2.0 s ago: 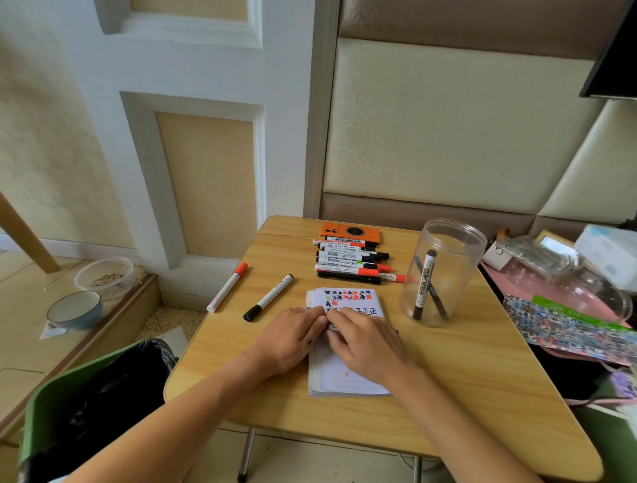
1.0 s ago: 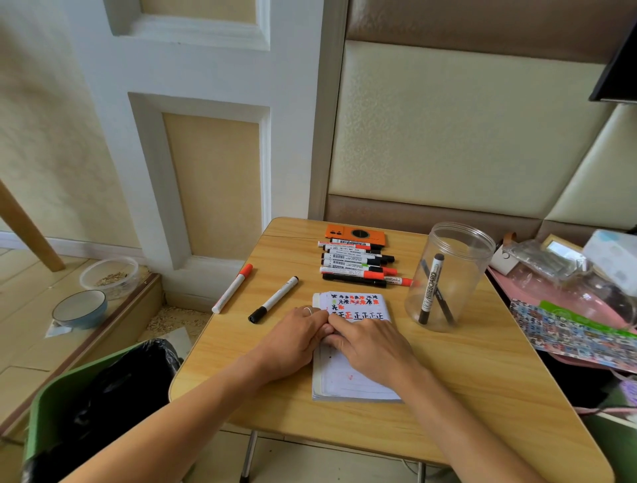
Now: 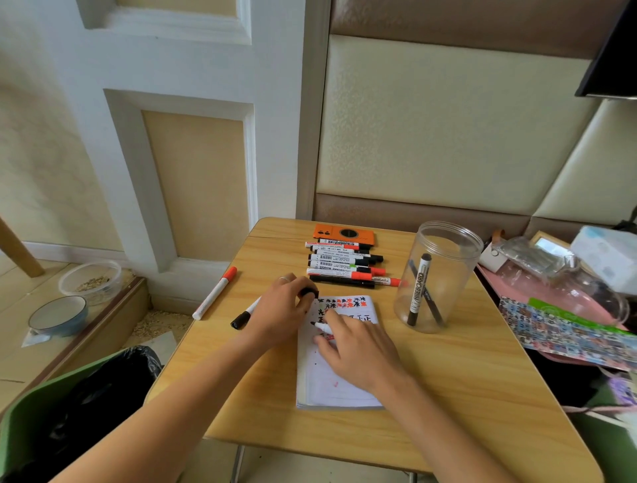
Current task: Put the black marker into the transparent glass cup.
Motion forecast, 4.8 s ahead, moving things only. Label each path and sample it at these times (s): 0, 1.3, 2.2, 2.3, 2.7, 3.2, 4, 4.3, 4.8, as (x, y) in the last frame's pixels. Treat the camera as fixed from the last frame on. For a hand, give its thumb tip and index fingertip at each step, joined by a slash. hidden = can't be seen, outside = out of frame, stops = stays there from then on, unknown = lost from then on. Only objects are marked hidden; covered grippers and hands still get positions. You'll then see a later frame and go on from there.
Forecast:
white marker with black ends: (326, 329) (355, 328) (374, 323) (373, 324) (372, 323) (372, 323) (374, 322) (373, 322) (380, 320)
short black marker cap: (310, 292) (326, 293) stops
left hand: (312, 290)/(317, 287) (330, 358)/(335, 314) (333, 353)/(333, 315) (335, 354)/(333, 316) (335, 357)/(333, 315) (336, 356)/(335, 314) (335, 357)/(336, 314) (336, 356)/(335, 315) (334, 348)/(336, 315)
right hand: (315, 332)/(326, 324) (358, 312)/(343, 302) (341, 328)/(352, 335) (340, 328)/(352, 335) (338, 329)/(349, 335) (340, 326)/(350, 333) (341, 332)/(350, 335) (343, 327)/(351, 333) (348, 323)/(354, 331)

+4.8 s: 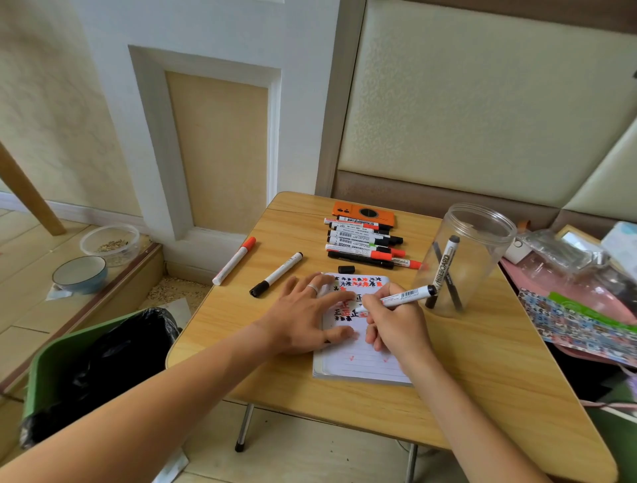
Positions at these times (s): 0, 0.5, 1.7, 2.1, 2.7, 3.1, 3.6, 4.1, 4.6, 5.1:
white marker with black ends: (400, 299) (398, 298) (389, 301) (376, 295) (363, 301) (359, 301) (362, 296) (411, 241) (498, 182) (443, 255)
short black marker cap: (346, 269) (348, 269) (344, 294) (337, 297) (328, 299) (326, 299) (325, 295) (375, 263) (458, 203) (437, 284)
left hand: (352, 323)/(354, 291) (346, 264)/(344, 252) (345, 296)/(351, 287) (336, 300)/(343, 293) (360, 309)/(361, 294) (357, 307)/(353, 303) (352, 311)/(346, 287) (345, 321)/(342, 283) stops
right hand: (366, 300)/(372, 308) (367, 295)/(373, 304) (357, 294)/(363, 296) (383, 284)/(377, 292) (386, 280)/(377, 296) (381, 288)/(373, 306) (379, 279)/(376, 293) (432, 228)/(445, 213) (540, 169)/(555, 142) (466, 208)/(454, 204)

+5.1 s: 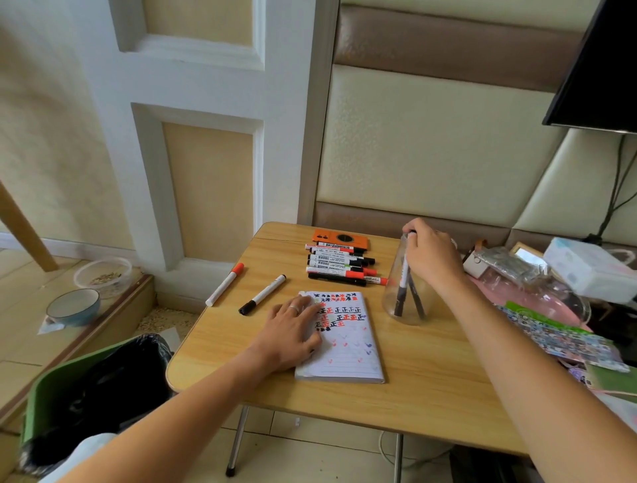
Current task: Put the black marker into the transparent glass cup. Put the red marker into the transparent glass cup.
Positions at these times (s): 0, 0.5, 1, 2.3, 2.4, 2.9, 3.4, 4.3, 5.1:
white marker with black ends: (405, 271) (410, 290) (407, 282) stops
white marker with red ends: (335, 272) (335, 272) (335, 272) (335, 272) (335, 272) (335, 272) (325, 268) (344, 305) (336, 305)
short black marker cap: (401, 296) (419, 313) stops
red marker cap: (354, 275) (354, 275) hidden hidden hidden hidden hidden (322, 311) (331, 311)
left hand: (321, 332)/(321, 300) (318, 323)/(321, 304) (318, 319)/(320, 302) (319, 324)/(324, 308) (318, 324)/(324, 309) (320, 324)/(324, 307) (320, 324)/(324, 308) (320, 308)/(315, 311) (330, 303)/(325, 314)
right hand: (415, 231)/(407, 228) (405, 237)/(411, 230) (349, 267)/(340, 261) (340, 290)/(338, 279) (340, 291)/(338, 278) (340, 290)/(339, 279) (338, 285)/(338, 272) (354, 308)/(351, 308) (327, 314)/(337, 314)

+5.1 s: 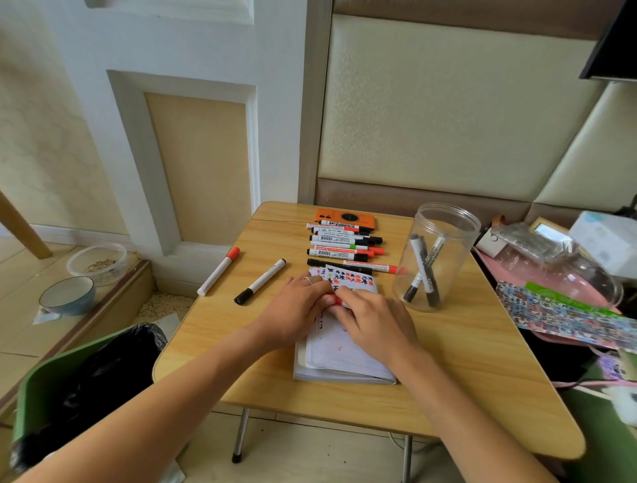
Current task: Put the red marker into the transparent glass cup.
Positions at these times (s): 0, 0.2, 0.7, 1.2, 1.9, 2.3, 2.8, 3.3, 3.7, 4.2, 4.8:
white marker with red ends: (341, 301) (348, 302) (364, 291) (373, 289) (369, 298) (367, 300) (369, 298) (367, 299) (371, 297) (373, 293) (357, 301)
red marker cap: (335, 299) (330, 303) (318, 314) (319, 316) (319, 318) (320, 318) (320, 317) (319, 318) (319, 317) (316, 317) (316, 306)
left hand: (334, 292)/(329, 302) (326, 294)/(323, 298) (327, 316)/(336, 292) (336, 332)/(340, 294) (338, 333)/(341, 297) (339, 333)/(340, 296) (339, 333)/(340, 296) (338, 333)/(340, 296) (337, 333)/(340, 297) (316, 322)/(313, 307) (318, 311)/(324, 303)
right hand: (331, 304)/(342, 303) (350, 298)/(344, 293) (365, 291)/(351, 273) (355, 286)/(357, 297) (350, 296)/(348, 308) (348, 300)/(346, 313) (350, 298)/(348, 312) (348, 299)/(347, 311) (353, 298)/(351, 311) (352, 291)/(348, 308) (340, 287)/(335, 299)

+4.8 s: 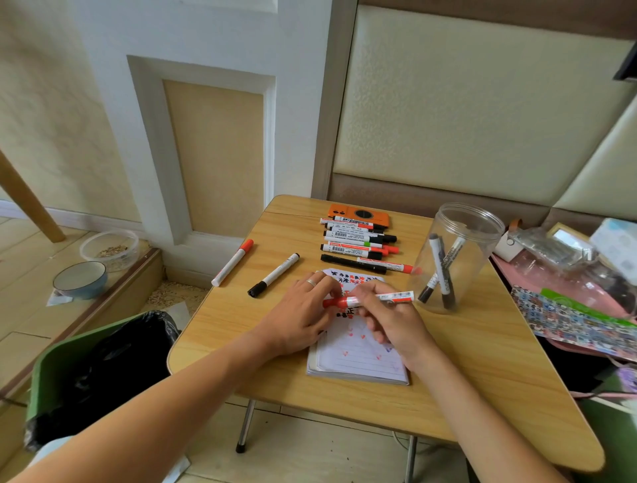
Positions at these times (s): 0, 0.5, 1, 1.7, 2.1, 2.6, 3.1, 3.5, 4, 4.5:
white marker with red ends: (373, 300) (357, 300) (350, 300) (344, 302) (358, 291) (353, 300) (350, 298) (386, 261) (494, 183) (440, 272)
red marker cap: (331, 303) (325, 300) (319, 300) (324, 297) (327, 295) (325, 297) (324, 298) (355, 280) (472, 209) (433, 299)
left hand: (334, 308)/(339, 300) (342, 309)/(346, 291) (341, 303)/(338, 294) (340, 303)/(335, 301) (334, 298)/(336, 295) (336, 298)/(332, 298) (335, 305)/(335, 291) (342, 318)/(336, 273) (339, 312)/(350, 291) (340, 312)/(350, 292)
right hand: (358, 285)/(351, 297) (362, 294)/(362, 297) (346, 302)/(351, 304) (348, 295)/(351, 319) (365, 284)/(361, 284) (346, 298)/(349, 300) (355, 291)/(356, 297) (401, 240)/(406, 238) (505, 162)/(506, 155) (438, 212)/(450, 244)

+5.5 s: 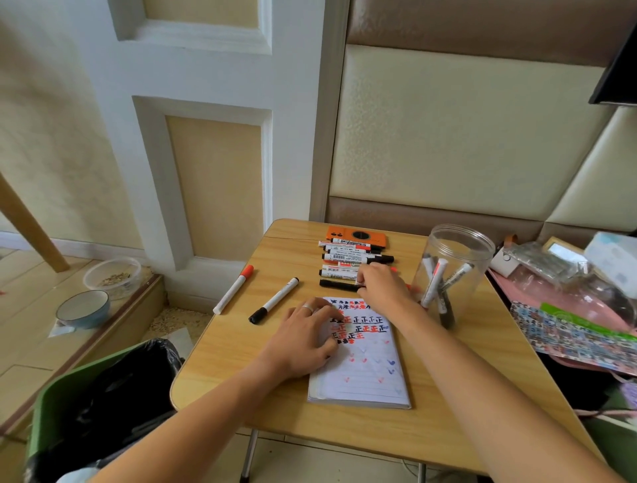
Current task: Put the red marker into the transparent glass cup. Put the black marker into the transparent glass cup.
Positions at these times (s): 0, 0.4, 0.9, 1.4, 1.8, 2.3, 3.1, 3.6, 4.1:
all-black marker: (344, 286) (359, 271) (368, 314) (347, 328) (345, 328) (360, 323) (404, 313) (391, 322) (390, 321)
long black marker cap: hidden hidden (332, 321) (339, 324) (337, 325) (334, 333) stops
left hand: (335, 338)/(344, 316) (339, 334)/(336, 312) (337, 323)/(335, 320) (345, 324)/(339, 332) (338, 323)/(334, 329) (340, 334)/(334, 325) (356, 352)/(354, 320) stops
right hand: (362, 286)/(359, 280) (357, 286)/(360, 282) (381, 308)/(385, 308) (347, 331)/(347, 327) (339, 333)/(340, 325) (367, 322)/(359, 321) (372, 313)/(372, 315) (363, 331)/(367, 336) (365, 332)/(367, 341)

